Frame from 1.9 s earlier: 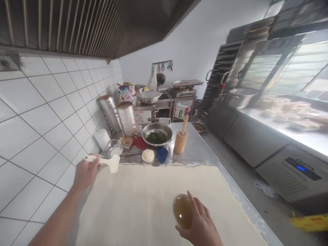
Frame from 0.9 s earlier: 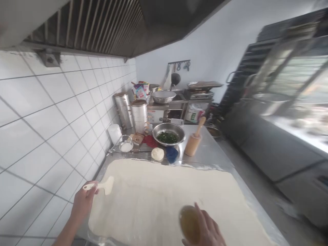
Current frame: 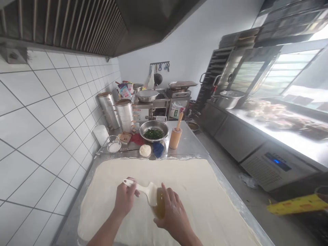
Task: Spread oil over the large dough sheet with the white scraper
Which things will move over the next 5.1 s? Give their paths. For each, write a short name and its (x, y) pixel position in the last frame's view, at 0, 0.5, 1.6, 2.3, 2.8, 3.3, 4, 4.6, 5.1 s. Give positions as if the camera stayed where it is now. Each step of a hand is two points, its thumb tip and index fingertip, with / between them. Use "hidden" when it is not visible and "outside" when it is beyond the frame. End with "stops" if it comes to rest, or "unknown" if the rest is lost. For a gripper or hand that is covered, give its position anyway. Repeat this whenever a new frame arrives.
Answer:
white plastic scraper brush: (144, 189) (103, 181) (159, 186) (173, 194) hidden hidden (199, 213) (235, 177) (206, 173)
small clear bowl of oil: (160, 203) (188, 211) (199, 218) (184, 214) (226, 235) (218, 228) (203, 223) outside outside
left hand: (136, 181)/(137, 184) (99, 177)/(98, 177) (154, 181)/(153, 181) (166, 184)/(166, 186) unknown
right hand: (161, 219)/(163, 185) (188, 223)/(193, 193) (200, 240)/(203, 199) (187, 237)/(189, 195) outside/(230, 215) outside/(222, 208) outside/(207, 204) outside outside

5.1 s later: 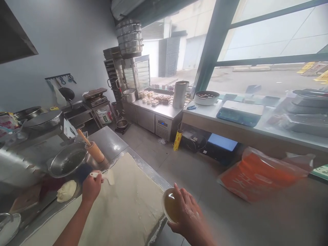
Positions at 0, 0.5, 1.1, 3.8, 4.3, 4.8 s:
white plastic scraper brush: (104, 176) (120, 192) (131, 199) outside outside outside
small clear bowl of oil: (173, 206) (157, 206) (152, 204) hidden hidden hidden
left hand: (102, 172)/(102, 173) (112, 191)/(113, 190) (123, 194)/(124, 195) outside outside outside
right hand: (175, 221)/(174, 186) (160, 227)/(158, 186) (153, 224)/(153, 185) unknown

